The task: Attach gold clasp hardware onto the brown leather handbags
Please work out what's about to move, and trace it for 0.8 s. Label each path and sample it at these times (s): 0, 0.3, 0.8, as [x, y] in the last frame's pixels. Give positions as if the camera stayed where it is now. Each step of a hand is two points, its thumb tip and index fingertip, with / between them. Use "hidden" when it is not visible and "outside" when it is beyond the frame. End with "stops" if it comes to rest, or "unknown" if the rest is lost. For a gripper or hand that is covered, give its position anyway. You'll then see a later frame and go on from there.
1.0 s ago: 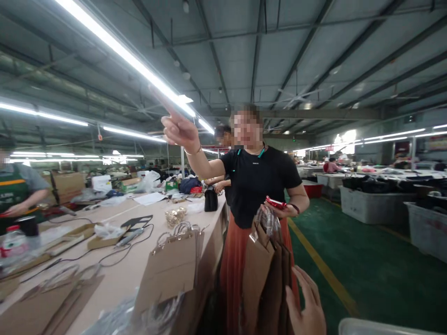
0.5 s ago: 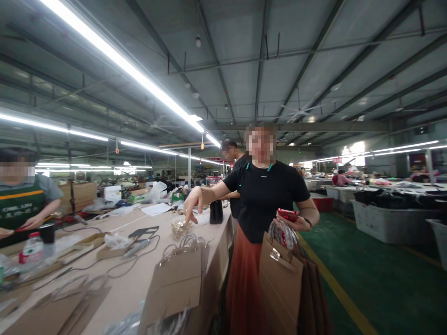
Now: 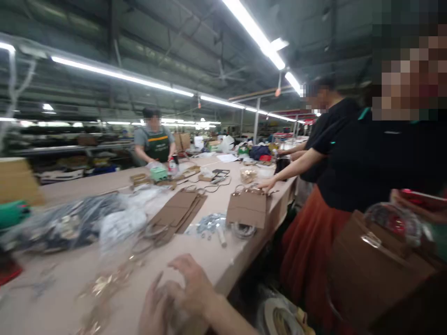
left hand: [164, 293]/[147, 283] [168, 292]/[156, 278] [167, 286]/[156, 275]
right hand: [169, 290]/[164, 269] [154, 291]/[152, 294] [159, 286]/[160, 285]

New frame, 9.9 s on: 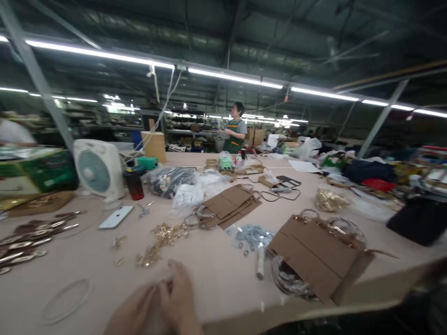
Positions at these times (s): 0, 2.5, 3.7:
brown leather handbag panel with handles: [227, 202] [227, 202] [218, 189]
right hand: [162, 287]/[166, 264] [226, 278]/[226, 275] [234, 282]/[230, 277]

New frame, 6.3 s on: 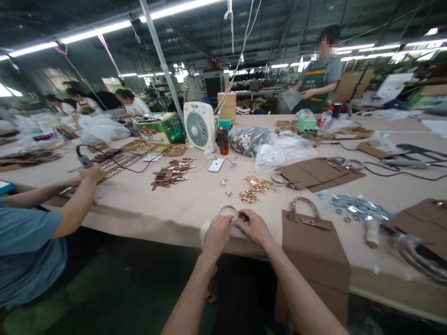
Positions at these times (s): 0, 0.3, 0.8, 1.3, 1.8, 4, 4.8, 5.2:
small brown strap with gold clasp: [242, 217] [242, 218] [241, 220] [241, 219] [237, 220] [270, 217] [276, 213] [275, 213]
thin white tape roll: [228, 214] [227, 213] [223, 213] [223, 213] [223, 213] [195, 195] stops
left hand: [230, 224]/[235, 219] [231, 223]/[236, 219] [233, 222]/[239, 218] [235, 220]/[238, 218] [235, 220]/[238, 222] [250, 204]/[252, 201] [276, 219]/[276, 213] [275, 217]/[274, 209]
right hand: [239, 223]/[238, 215] [239, 220]/[238, 216] [240, 222]/[237, 219] [237, 221]/[236, 219] [237, 221]/[236, 223] [234, 213]/[234, 206] [281, 209]/[278, 206] [279, 209]/[277, 207]

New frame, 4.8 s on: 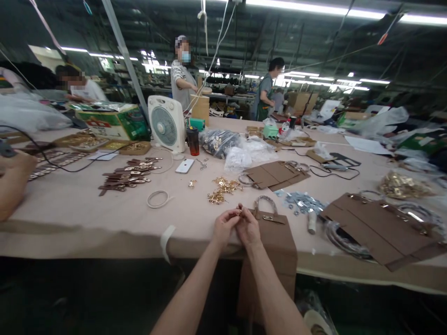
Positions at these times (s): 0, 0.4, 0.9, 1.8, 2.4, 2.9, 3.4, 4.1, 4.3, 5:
small brown strap with gold clasp: [239, 213] [239, 213] [238, 211] [237, 209] [233, 210] [219, 211] [234, 208] stops
left hand: [239, 218]/[239, 213] [237, 217]/[238, 209] [233, 214]/[235, 208] [234, 209]/[234, 204] [233, 208]/[235, 205] [225, 208]/[226, 204] [230, 206]/[230, 203] [234, 212]/[231, 204] [235, 212]/[232, 205] [231, 209]/[229, 203]
right hand: [243, 209]/[241, 206] [241, 209]/[241, 207] [244, 209]/[244, 207] [239, 204]/[235, 206] [235, 206]/[234, 208] [240, 207]/[236, 207] [238, 207]/[234, 203] [237, 207]/[234, 212] [237, 207]/[234, 213] [235, 210]/[233, 205]

